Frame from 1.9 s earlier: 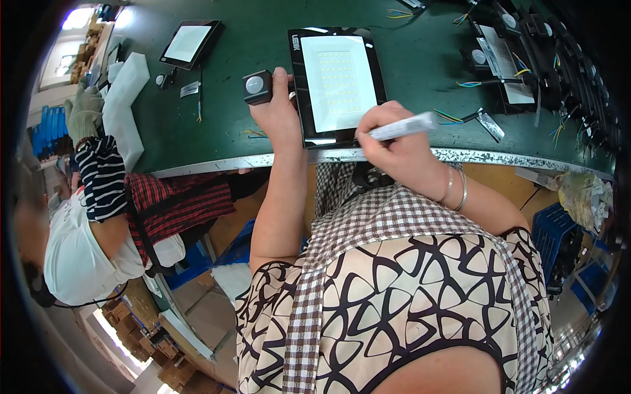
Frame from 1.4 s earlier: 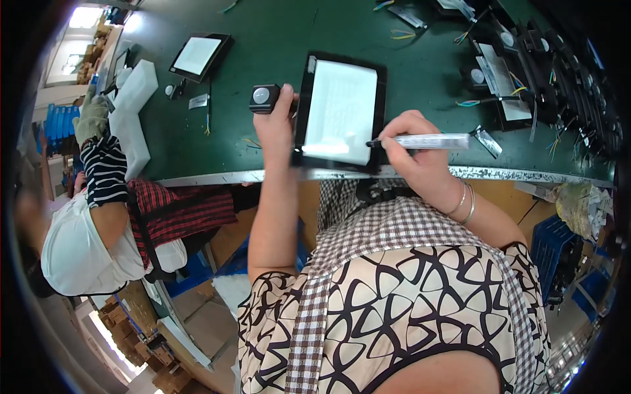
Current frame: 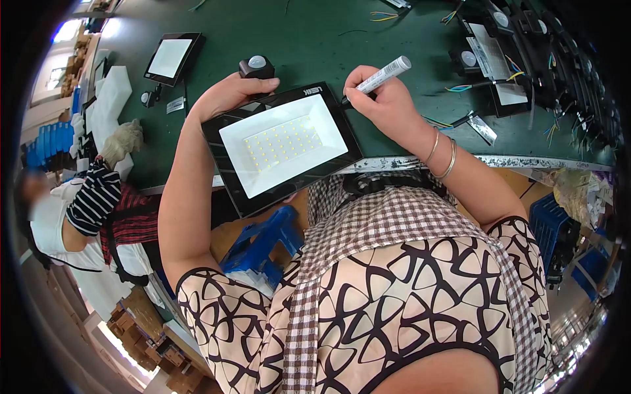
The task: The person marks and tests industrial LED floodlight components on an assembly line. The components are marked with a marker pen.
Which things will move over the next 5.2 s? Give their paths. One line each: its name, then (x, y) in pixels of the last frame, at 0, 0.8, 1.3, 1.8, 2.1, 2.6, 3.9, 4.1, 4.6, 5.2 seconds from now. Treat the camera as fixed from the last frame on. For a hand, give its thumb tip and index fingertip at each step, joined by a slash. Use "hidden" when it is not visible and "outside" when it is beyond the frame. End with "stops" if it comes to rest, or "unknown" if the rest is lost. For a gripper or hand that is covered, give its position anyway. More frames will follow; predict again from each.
white marker pen: (378, 80) (386, 93) (382, 90) (379, 86) (373, 76) (379, 90) (396, 105) (404, 124) (400, 120) (406, 122)
right hand: (349, 94)/(352, 98) (359, 109)/(360, 110) (354, 104)/(357, 105) (350, 99)/(354, 102) (345, 88)/(348, 92) (350, 99)/(353, 100) (365, 113)/(367, 116) (375, 133)/(377, 135) (371, 131)/(373, 134) (379, 135)/(380, 137)

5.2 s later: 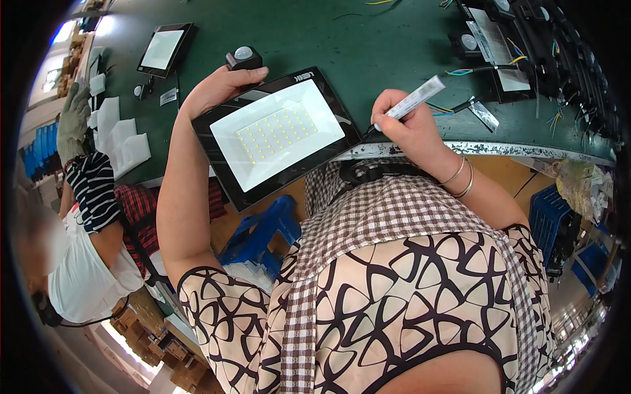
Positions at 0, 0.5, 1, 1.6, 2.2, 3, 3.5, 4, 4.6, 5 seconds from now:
white marker pen: (404, 106) (445, 104) stops
black LED floodlight with sensor: (276, 135) (244, 96) (248, 55) (260, 78) (268, 79) (294, 106) (303, 127) (221, 65) (195, 63) (195, 63)
left hand: (265, 67)/(259, 79) (212, 71)/(194, 72) (227, 47)/(204, 41) (184, 72)/(186, 74) (189, 61)/(184, 64) (309, 155)/(314, 160) (319, 182)/(322, 185) (184, 63)/(178, 61) outside outside
right hand: (377, 120)/(377, 122) (417, 102)/(416, 105) (415, 110)/(417, 112) (412, 110)/(413, 111) (416, 108)/(417, 110) (421, 105)/(421, 106) (415, 104)/(414, 105) (416, 107)/(417, 109) (411, 111)/(414, 112) (413, 111)/(414, 110)

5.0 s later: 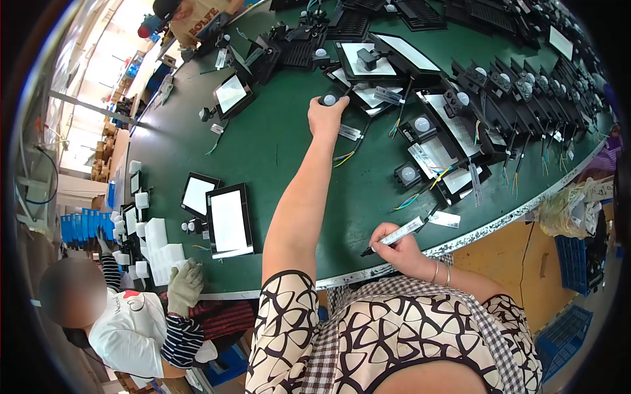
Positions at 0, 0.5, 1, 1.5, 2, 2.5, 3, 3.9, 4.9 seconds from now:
white marker pen: (394, 236) (391, 242) (393, 235) (380, 210) (372, 206) (373, 199) (372, 196) (369, 198) (370, 236)
black LED floodlight with sensor: (366, 94) (305, 108) (297, 253) (315, 257) (317, 258) (318, 258) (318, 259) (321, 259) (305, 250)
left hand: (345, 97)/(322, 99) (292, 97)/(265, 84) (256, 241)/(244, 234) (273, 253)/(267, 249) (277, 253)/(270, 249) (276, 253)/(270, 248) (280, 254)/(271, 250) (282, 256)/(273, 250) (269, 247)/(260, 243)
right hand: (374, 247)/(375, 246) (368, 252)/(370, 252) (373, 241)/(374, 242) (361, 217)/(361, 217) (355, 215)/(356, 217) (355, 204)/(356, 206) (354, 201)/(355, 202) (351, 205)/(353, 207) (354, 248)/(355, 248)

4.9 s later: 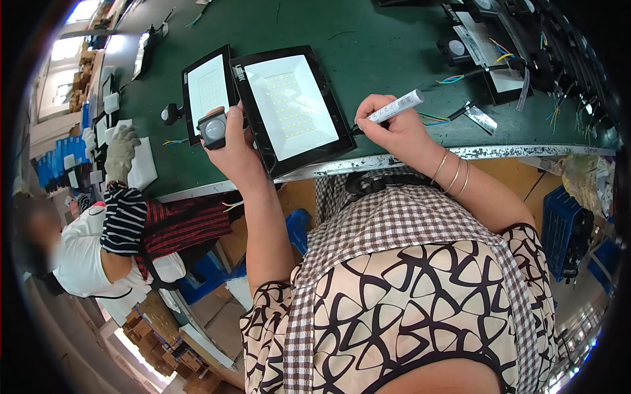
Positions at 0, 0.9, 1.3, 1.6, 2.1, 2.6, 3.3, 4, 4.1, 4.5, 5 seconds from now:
white marker pen: (388, 111) (386, 108) (396, 104) (390, 115) (324, 136) (322, 132) (314, 103) (318, 85) (316, 87) (306, 95) (333, 89)
black LED floodlight with sensor: (291, 108) (291, 108) (286, 109) (303, 105) (305, 101) (305, 100) (298, 97) (302, 103) stops
left hand: (234, 110)/(223, 107) (233, 109)/(226, 107) (212, 122)/(223, 114) (233, 121)/(249, 112) (247, 112)/(256, 106) (248, 111)/(259, 106) (244, 114)/(256, 106) (247, 111)/(256, 106) (246, 112)/(256, 106) (246, 112)/(256, 105) (253, 111)/(255, 107)
right hand: (362, 125)/(365, 125) (358, 117)/(361, 118) (368, 112)/(369, 115) (356, 126)/(354, 126) (296, 157)/(299, 154) (294, 150)/(296, 149) (285, 122)/(287, 122) (288, 99)/(291, 100) (287, 103)/(290, 104) (279, 114)/(284, 112) (305, 103)/(307, 106)

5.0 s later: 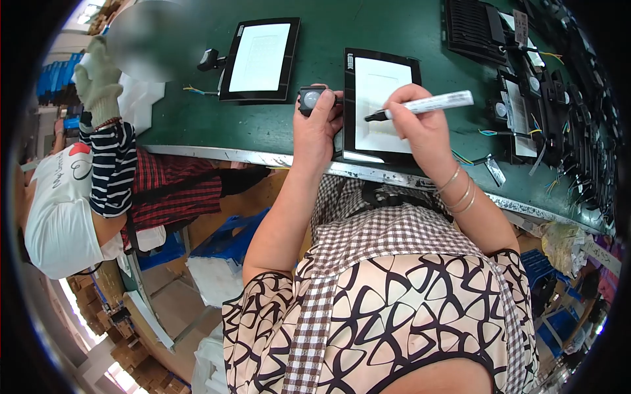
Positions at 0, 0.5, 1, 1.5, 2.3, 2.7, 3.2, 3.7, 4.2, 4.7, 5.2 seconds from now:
white marker pen: (419, 106) (493, 136) (451, 123) (451, 102) (450, 100) (487, 121) (481, 171) (474, 187) (483, 197) (478, 184) (478, 159)
black LED floodlight with sensor: (382, 105) (386, 68) (361, 139) (362, 141) (363, 141) (373, 129) outside outside stops
black LED floodlight with sensor: (475, 30) (475, 30) (475, 30) (475, 30) (475, 30) (475, 30) (475, 30) (475, 30) (462, 19) (353, 97) (345, 118)
left hand: (327, 92)/(325, 90) (365, 112)/(374, 86) (357, 203)/(366, 207) (360, 204)/(368, 209) (361, 206)/(368, 211) (372, 191)/(382, 194) outside outside (507, 31)/(508, 21) (323, 81)/(317, 69) (303, 103)/(308, 104)
right hand: (390, 107)/(390, 110) (479, 121)/(475, 121) (423, 119)/(424, 119) (427, 108)/(428, 110) (425, 105)/(425, 107) (468, 107)/(467, 109) (459, 161)/(461, 160) (455, 175)/(460, 176) (464, 183)/(469, 182) (457, 174)/(458, 174) (457, 148)/(456, 150)

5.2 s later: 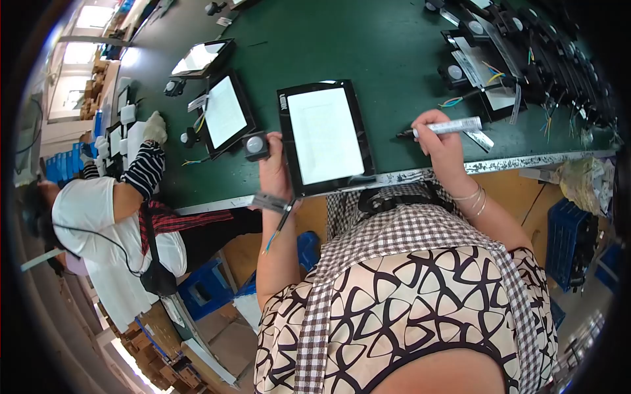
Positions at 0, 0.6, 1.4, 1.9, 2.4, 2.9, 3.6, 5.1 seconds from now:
white marker pen: (441, 128) (395, 90) (391, 89) (393, 89) (391, 91) (407, 90) (388, 118) (400, 108)
black LED floodlight with sensor: (323, 136) (325, 153) (324, 153) (324, 152) (323, 152) (324, 151) (309, 139) (309, 141)
left hand: (275, 137)/(280, 136) (276, 154)/(280, 152) (276, 153)/(279, 151) (277, 154)/(281, 151) (274, 154)/(280, 151) (279, 160)/(274, 152) (270, 141)/(260, 143) (267, 147)/(253, 140)
right hand: (415, 126)/(415, 128) (368, 98)/(370, 100) (365, 95)/(367, 98) (368, 93)/(370, 96) (365, 97)/(367, 99) (383, 91)/(383, 96) (362, 131)/(366, 133) (377, 115)/(378, 119)

